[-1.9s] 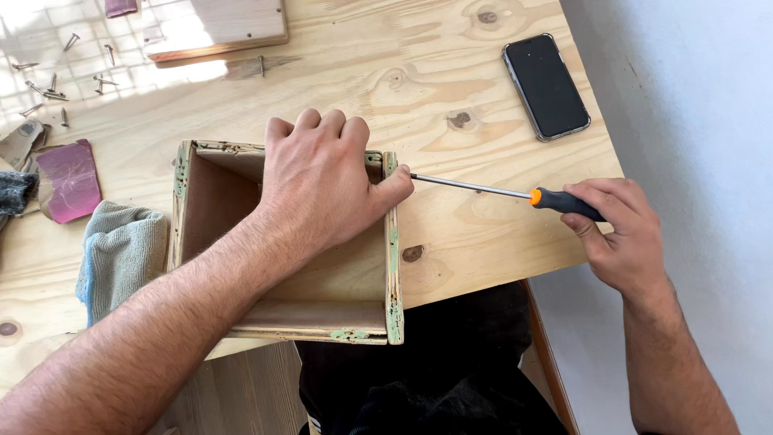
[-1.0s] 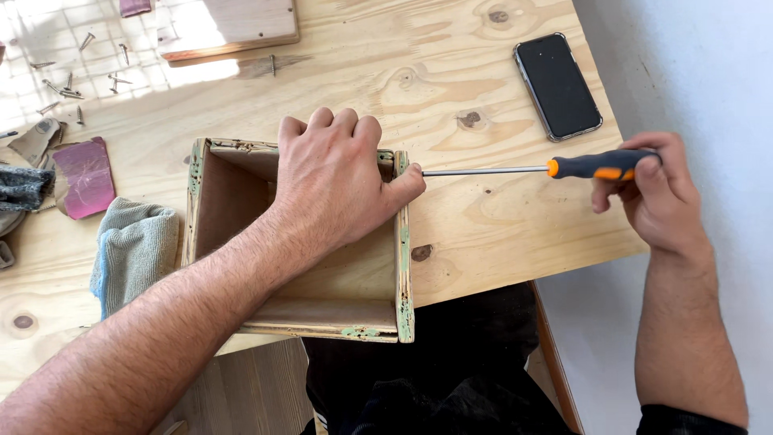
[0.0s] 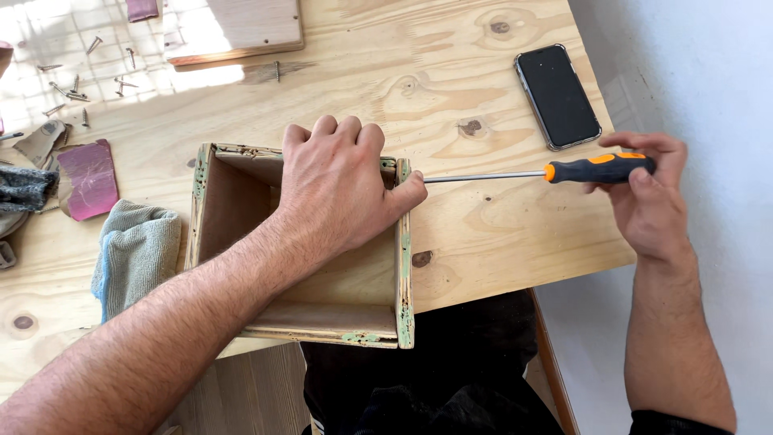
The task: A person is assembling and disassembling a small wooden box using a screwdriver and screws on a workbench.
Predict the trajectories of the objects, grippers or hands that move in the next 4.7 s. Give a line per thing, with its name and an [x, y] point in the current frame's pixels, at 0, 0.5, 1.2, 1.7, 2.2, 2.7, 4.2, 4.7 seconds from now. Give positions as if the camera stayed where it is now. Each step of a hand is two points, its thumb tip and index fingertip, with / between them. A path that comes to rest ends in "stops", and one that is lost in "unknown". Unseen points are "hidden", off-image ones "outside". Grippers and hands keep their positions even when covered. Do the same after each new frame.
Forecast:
small open wooden box: [300, 247] [299, 245] [299, 245] [298, 244] [298, 246] [297, 247] [247, 314] [225, 242]
black and orange screwdriver: [546, 173] [546, 176] [539, 178] [539, 179] [538, 174] [539, 181] [488, 160] [488, 160]
left hand: [417, 174]/[362, 168] [415, 172]/[361, 165] [414, 173]/[360, 165] [415, 173]/[359, 165] [414, 172]/[359, 166] [414, 173]/[359, 167] [307, 227]/[321, 218] [307, 302]/[316, 294]
right hand: [638, 170]/[636, 145] [639, 164]/[621, 164] [630, 163]/[605, 174] [632, 171]/[604, 177] [610, 174]/[612, 153] [614, 170]/[604, 171] [419, 221]/[409, 193] [422, 193]/[421, 189]

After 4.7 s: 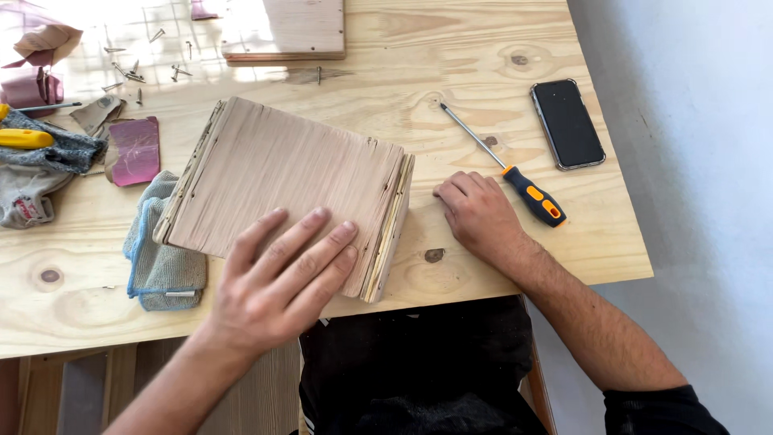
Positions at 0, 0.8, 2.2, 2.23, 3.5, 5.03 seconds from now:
small open wooden box: [287, 199] [292, 200] [291, 198] [292, 198] [289, 197] [277, 250]
left hand: [349, 262]/[357, 256] [408, 102]/[373, 143] [408, 95]/[377, 145] [408, 94]/[378, 144] [412, 93]/[385, 111] [397, 142]/[368, 196]
right hand: [442, 199]/[441, 195] [430, 171]/[421, 164] [416, 168]/[418, 141] [412, 170]/[413, 142] [414, 155]/[383, 154] [428, 198]/[424, 179]

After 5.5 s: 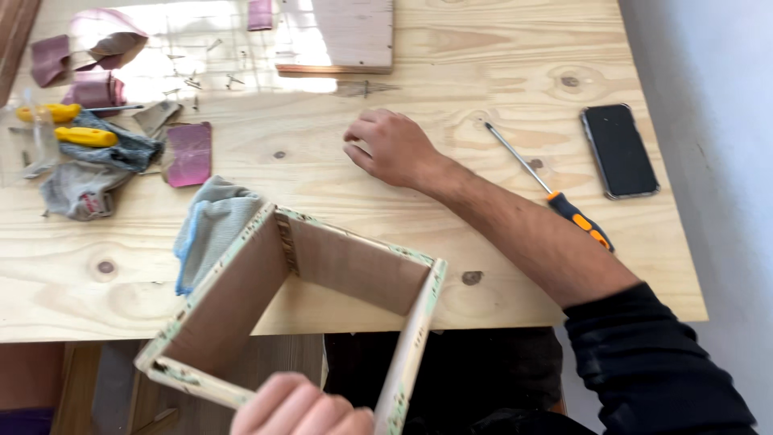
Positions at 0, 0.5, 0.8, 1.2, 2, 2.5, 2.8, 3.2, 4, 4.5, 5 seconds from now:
small open wooden box: [302, 326] [320, 254] [329, 220] [368, 180] [378, 184] [375, 180] [373, 178] stops
black and orange screwdriver: [552, 195] [552, 195] [552, 195] [552, 195] [552, 195] [552, 195] [552, 195] [552, 195] [552, 195] [552, 195] [576, 237]
small metal screw: [366, 88] hidden hidden hidden [457, 261] [454, 258] [449, 255] [454, 259] [451, 257] [459, 258] [459, 258]
right hand: [349, 146]/[351, 142] [383, 109]/[376, 108] [422, 142]/[418, 133] [469, 199]/[474, 194] [459, 258]/[454, 252] [455, 251]/[447, 254] [450, 244]/[444, 262] [464, 246]/[440, 264] [461, 242]/[447, 278] [519, 226]/[540, 209] [594, 256]/[601, 236]

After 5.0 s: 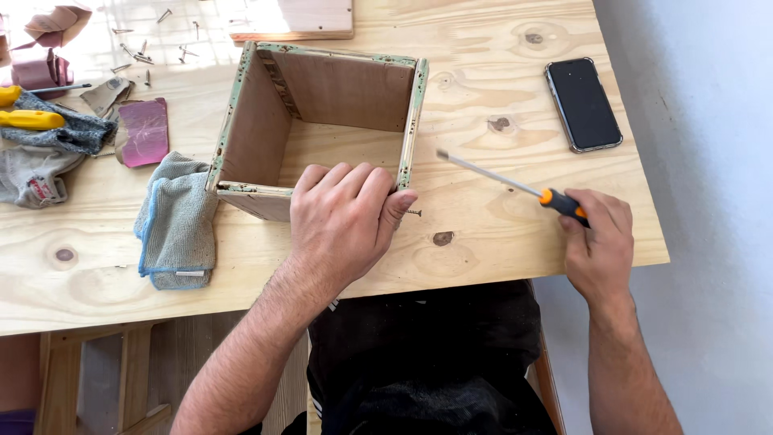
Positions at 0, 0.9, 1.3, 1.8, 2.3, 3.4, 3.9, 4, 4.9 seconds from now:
black and orange screwdriver: [543, 196] [533, 228] [532, 225] [535, 209] [544, 241] [551, 241] [548, 243] [540, 243] [547, 244]
left hand: [411, 194]/[382, 198] [408, 188]/[382, 199] [407, 187]/[383, 199] [405, 183]/[381, 202] [405, 179]/[378, 207] [404, 176]/[377, 206] [405, 177]/[378, 206] stops
right hand: [560, 212]/[566, 191] [554, 240]/[554, 214] [556, 236]/[551, 211] [561, 216]/[555, 195] [582, 249]/[593, 227] [617, 269]/[628, 240] [617, 272]/[616, 242] [613, 239]/[601, 262] [563, 272]/[568, 238]

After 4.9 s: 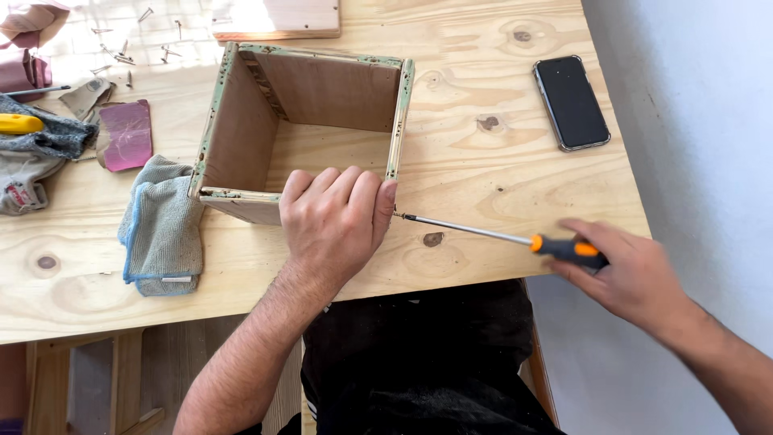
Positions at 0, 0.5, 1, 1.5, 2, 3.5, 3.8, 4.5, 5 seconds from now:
black and orange screwdriver: [534, 243] [542, 239] [534, 234] [533, 253] [527, 249] [536, 228] [531, 234] [526, 260] [525, 254]
right hand: [550, 271]/[555, 236] [550, 248]/[573, 222] [545, 250]/[557, 245] [546, 256]/[576, 278] [545, 259]/[560, 269] [540, 246]/[552, 225] [539, 257]/[546, 234] [540, 260]/[526, 264] [534, 259]/[530, 279]

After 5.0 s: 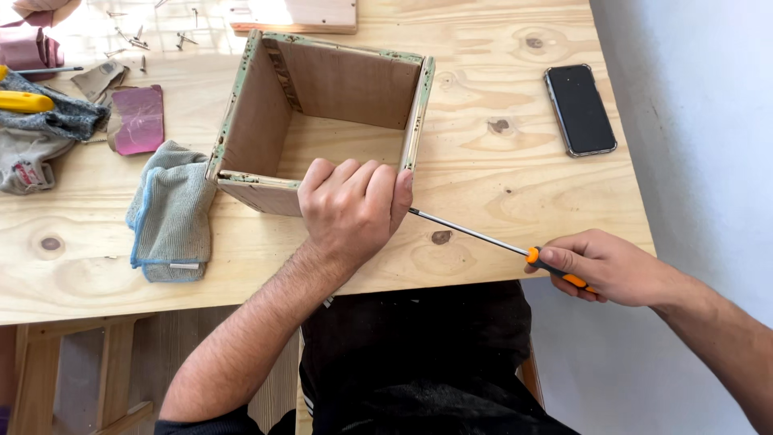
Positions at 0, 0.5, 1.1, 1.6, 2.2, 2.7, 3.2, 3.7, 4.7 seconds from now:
small open wooden box: [322, 124] [325, 126] [325, 123] [384, 110] [370, 107] stops
black and orange screwdriver: [530, 254] [529, 262] [546, 247] [567, 195] [581, 194] [555, 235] [495, 284] [486, 293] [500, 301]
small metal screw: hidden hidden hidden hidden hidden hidden [371, 232] [381, 231] [415, 227]
left hand: [408, 170]/[380, 202] [410, 172]/[380, 204] [410, 175]/[380, 205] [290, 94]/[305, 93] [194, 48]/[196, 48] [182, 47]/[180, 34] [372, 236]/[378, 234] [386, 232]/[389, 229] [349, 227]/[357, 216]
right hand: [540, 258]/[534, 279] [539, 266]/[530, 283] [549, 256]/[543, 259] [567, 211]/[550, 205] [572, 213]/[561, 203] [546, 249]/[548, 234] [501, 301]/[504, 276] [496, 314]/[491, 284] [504, 318]/[504, 309]

